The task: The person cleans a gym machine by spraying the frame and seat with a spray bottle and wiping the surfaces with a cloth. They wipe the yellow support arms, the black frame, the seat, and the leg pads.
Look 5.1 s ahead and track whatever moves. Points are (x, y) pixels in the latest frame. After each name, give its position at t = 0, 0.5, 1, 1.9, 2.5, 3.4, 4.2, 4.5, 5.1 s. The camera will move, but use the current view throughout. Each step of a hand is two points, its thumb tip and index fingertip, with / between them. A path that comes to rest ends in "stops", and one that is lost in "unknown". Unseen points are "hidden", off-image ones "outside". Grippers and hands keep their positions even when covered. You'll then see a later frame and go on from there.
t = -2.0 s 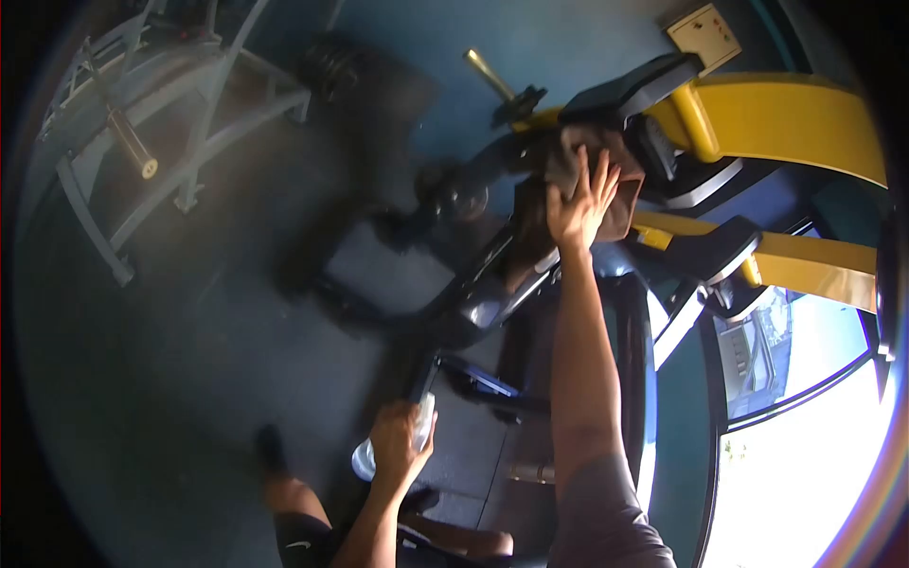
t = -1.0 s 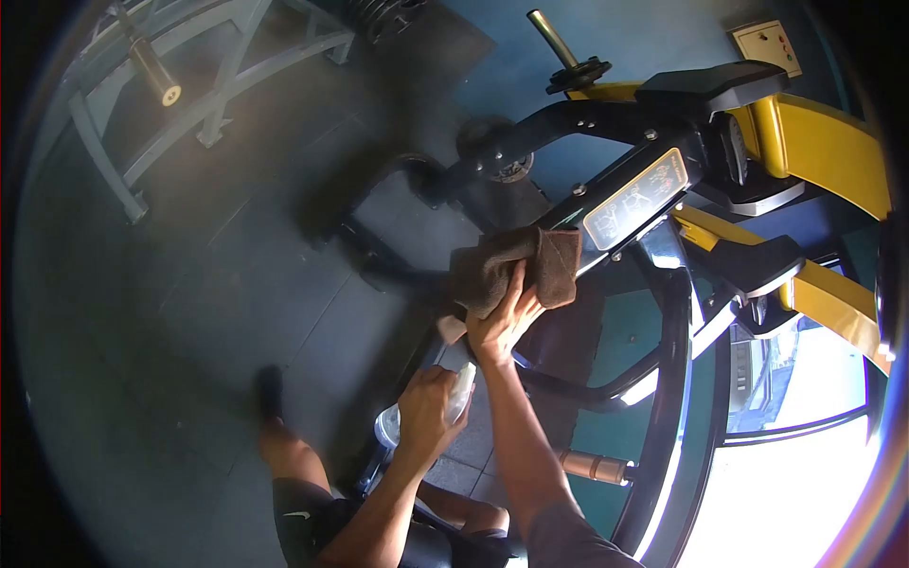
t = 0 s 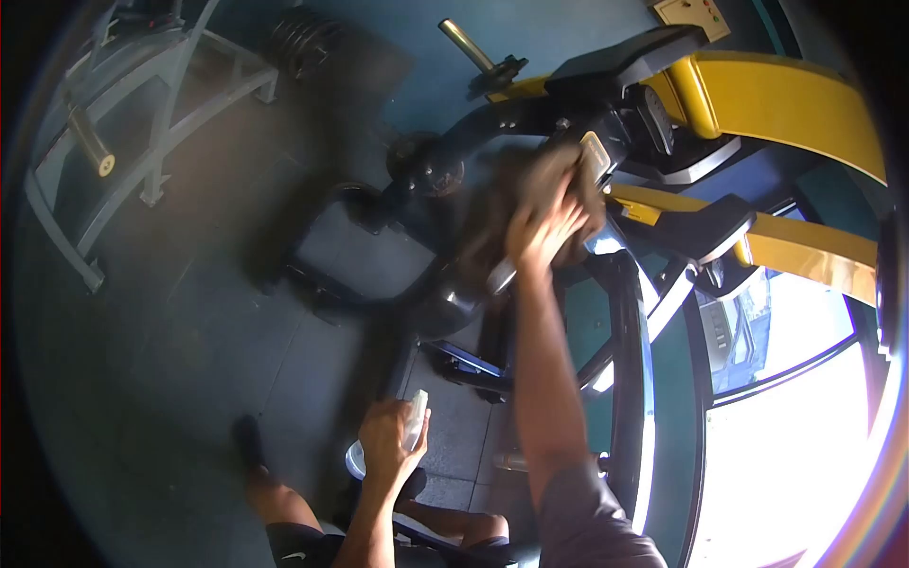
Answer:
brown cleaning cloth: (537, 206) (474, 260) (579, 163) (524, 206) (631, 77) (655, 290) (697, 547) outside (767, 465)
clear spray bottle with white nozzle: (386, 443) (389, 437) (396, 437) (389, 437) (393, 436) (416, 467) outside (792, 543) hidden
left hand: (425, 413)/(414, 412) (430, 412)/(419, 411) (434, 410)/(417, 415) (432, 410)/(415, 413) (431, 409)/(414, 415) (463, 444)/(440, 436) (751, 567)/(767, 544) (798, 528)/(798, 512) unknown
right hand: (519, 203)/(572, 171) (435, 280)/(496, 243) (538, 153)/(602, 137) (486, 215)/(528, 179) (613, 96)/(655, 75) (709, 268)/(697, 257) (720, 547)/(723, 507) (743, 546)/(748, 528) (818, 406)/(826, 369)

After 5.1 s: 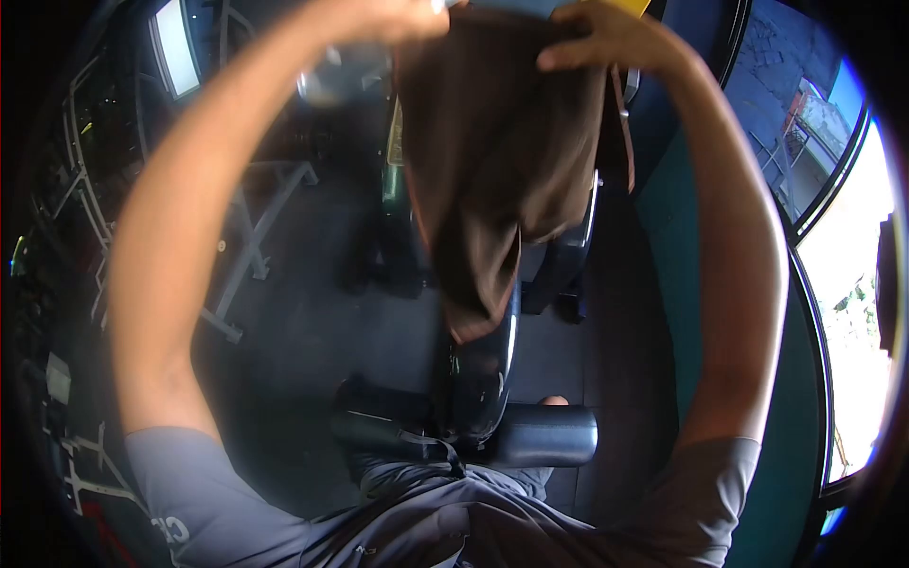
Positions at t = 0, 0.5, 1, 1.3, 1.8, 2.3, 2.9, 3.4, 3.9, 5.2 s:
brown cleaning cloth: (494, 149) (500, 238) (491, 249) (491, 242) (491, 242) (491, 242) (499, 235) (495, 211) (486, 192) (486, 203)
clear spray bottle with white nozzle: (362, 54) (343, 277) (360, 202) (334, 204) (360, 370) (361, 377) (412, 298) (379, 217) (377, 194) (385, 259)
left hand: (432, 7)/outside (355, 282)/(380, 239) (391, 199)/(389, 182) (348, 180)/(340, 172) (362, 341)/(359, 334) (379, 353)/(371, 346) (466, 303)/(473, 282) (404, 170)/(410, 161) (398, 163)/(404, 157) (393, 221)/(393, 226)
right hand: (552, 55)/(564, 26) (627, 299)/(612, 276) (596, 227)/(593, 212) (584, 263)/(581, 265) (551, 294)/(536, 293) (506, 212)/(506, 204) (494, 196)/(509, 186) (543, 134)/(528, 130) (575, 242)/(564, 224) (482, 237)/(482, 201)

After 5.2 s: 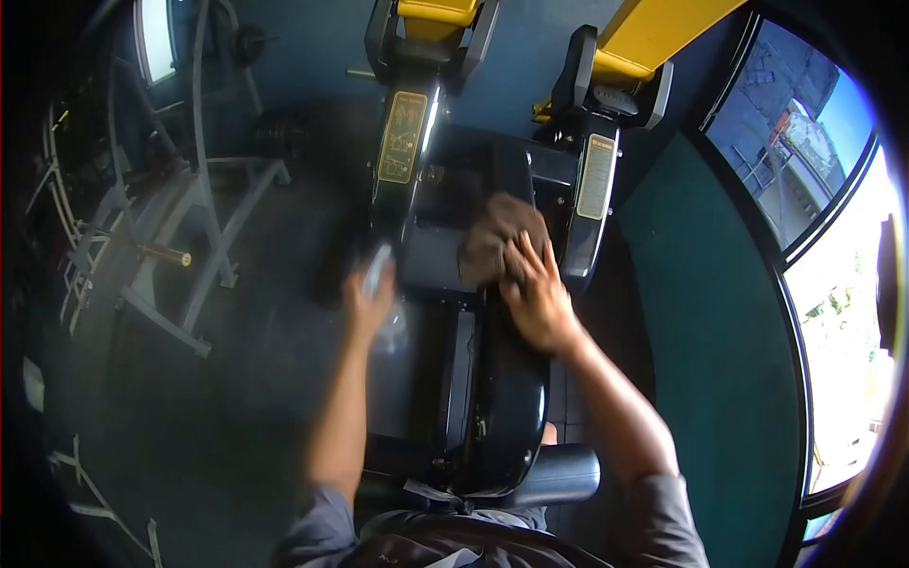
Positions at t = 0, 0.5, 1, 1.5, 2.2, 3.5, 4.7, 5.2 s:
brown cleaning cloth: (503, 241) (500, 329) (503, 327) (499, 395) (512, 153) (559, 158) (516, 179) (502, 144)
clear spray bottle with white nozzle: (384, 305) (425, 195) (469, 192) (380, 368) (378, 340) (390, 353) (395, 356) (379, 341)
left hand: (394, 260)/(391, 264) (457, 153)/(446, 157) (519, 171)/(507, 170) (408, 320)/(402, 314) (383, 312)/(380, 320) (389, 323)/(384, 325) (394, 328)/(391, 332) (392, 322)/(389, 320)
right hand: (503, 288)/(504, 244) (517, 399)/(536, 334) (516, 398)/(541, 335) (477, 469)/(512, 413) (471, 168)/(480, 115) (538, 157)/(549, 129) (469, 192)/(483, 169) (459, 184)/(474, 162)

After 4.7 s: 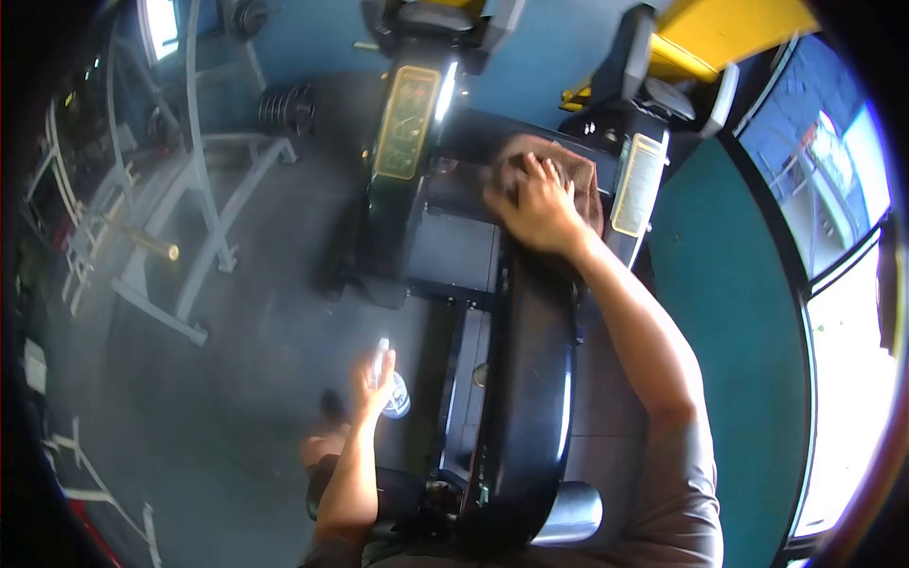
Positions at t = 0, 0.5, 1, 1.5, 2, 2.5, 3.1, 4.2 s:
brown cleaning cloth: (547, 185) (523, 139) (499, 531) (469, 430) (451, 366) (458, 390) (478, 365) hidden
clear spray bottle with white nozzle: (389, 383) (370, 371) (361, 378) (360, 367) (395, 401) (424, 411) (392, 374) (397, 386)
left hand: (389, 352)/(385, 355) (385, 351)/(382, 347) (370, 351)/(369, 347) (373, 347)/(372, 351) (436, 394)/(429, 392) (463, 397)/(463, 382) (417, 357)/(410, 359) (410, 359)/(407, 350)
right hand: (488, 202)/(506, 169) (475, 185)/(495, 157) (481, 538)/(492, 497) (513, 393)/(540, 347) (488, 425)/(512, 399) (453, 390)/(469, 363) (475, 329)/(486, 311) (499, 380)/(488, 378)

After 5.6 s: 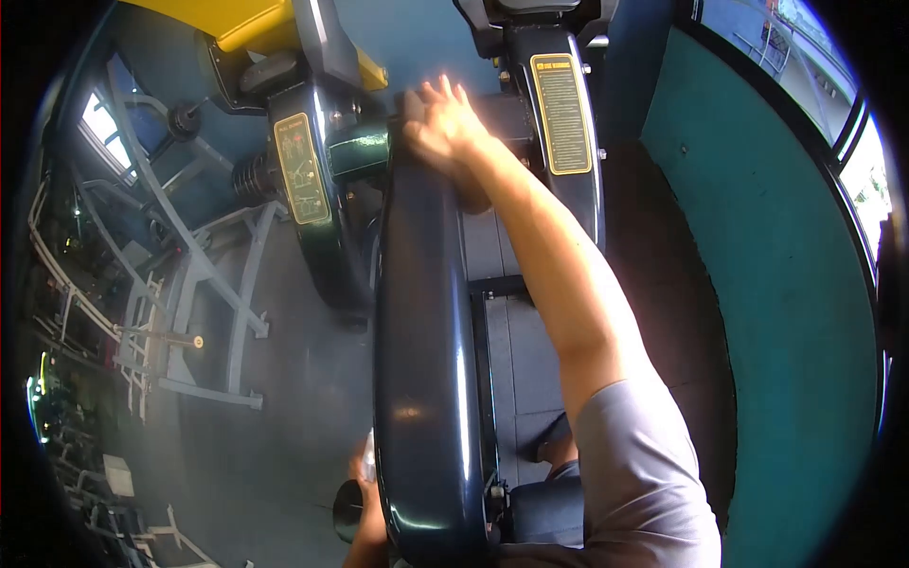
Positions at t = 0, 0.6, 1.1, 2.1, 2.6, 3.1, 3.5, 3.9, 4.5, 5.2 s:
brown cleaning cloth: (443, 142) (476, 214) (457, 176) (394, 174) (429, 535) (480, 435) (550, 549) (416, 509) (436, 441) hidden
clear spray bottle with white nozzle: (369, 461) (378, 450) (384, 442) (377, 437) (380, 453) (403, 432) (402, 440) (389, 449) (389, 442) (406, 440)
left hand: (384, 448)/(390, 445) (398, 439)/(402, 436) (400, 424)/(406, 420) (382, 420)/(382, 416) (376, 423)/(381, 423) (395, 404)/(400, 404) (393, 405)/(397, 404) (383, 413)/(387, 412) (391, 414)/(396, 417) (398, 405)/(403, 409)
right hand: (404, 128)/(419, 107) (464, 150)/(433, 140) (408, 146)/(439, 130) (404, 259)/(420, 219) (417, 561)/(407, 528) (542, 446)/(527, 428) (539, 527)/(569, 497) (386, 485)/(374, 436) (434, 440)/(451, 419) (491, 386)/(477, 391)

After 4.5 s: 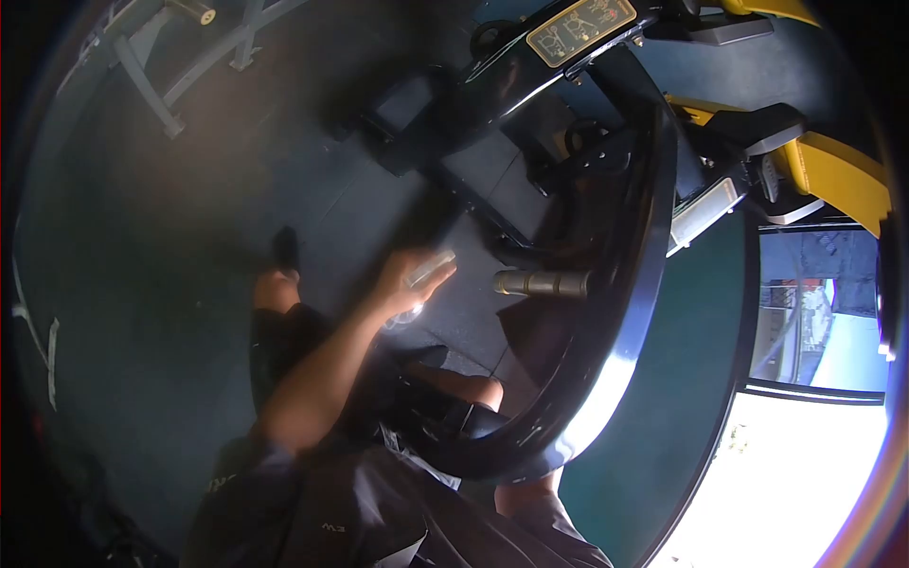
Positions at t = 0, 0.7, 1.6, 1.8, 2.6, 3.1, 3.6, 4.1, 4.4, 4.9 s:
brown cleaning cloth: (537, 334) hidden (658, 253) (611, 271) (680, 194) (669, 128) (575, 64) (574, 90) (526, 74) (615, 17)
clear spray bottle with white nozzle: (415, 291) (410, 295) (406, 311) (406, 309) (410, 295) (431, 289) (418, 302) stops
left hand: (455, 267)/(441, 271) (437, 257)/(423, 260) (412, 263)/(399, 257) (414, 265)/(400, 256) (439, 261)/(437, 250) (473, 271)/(469, 265) (466, 298)/(466, 282) (479, 292)/(465, 292) (481, 291)/(476, 288) (477, 301)/(471, 295)
right hand: (555, 335)/(564, 323) (528, 304)/(511, 298) (636, 229)/(671, 226) (582, 258)/(611, 245) (687, 202)/(679, 179) (670, 103)/(675, 125) (566, 55)/(584, 63) (574, 68)/(590, 72) (476, 74)/(496, 40) outside

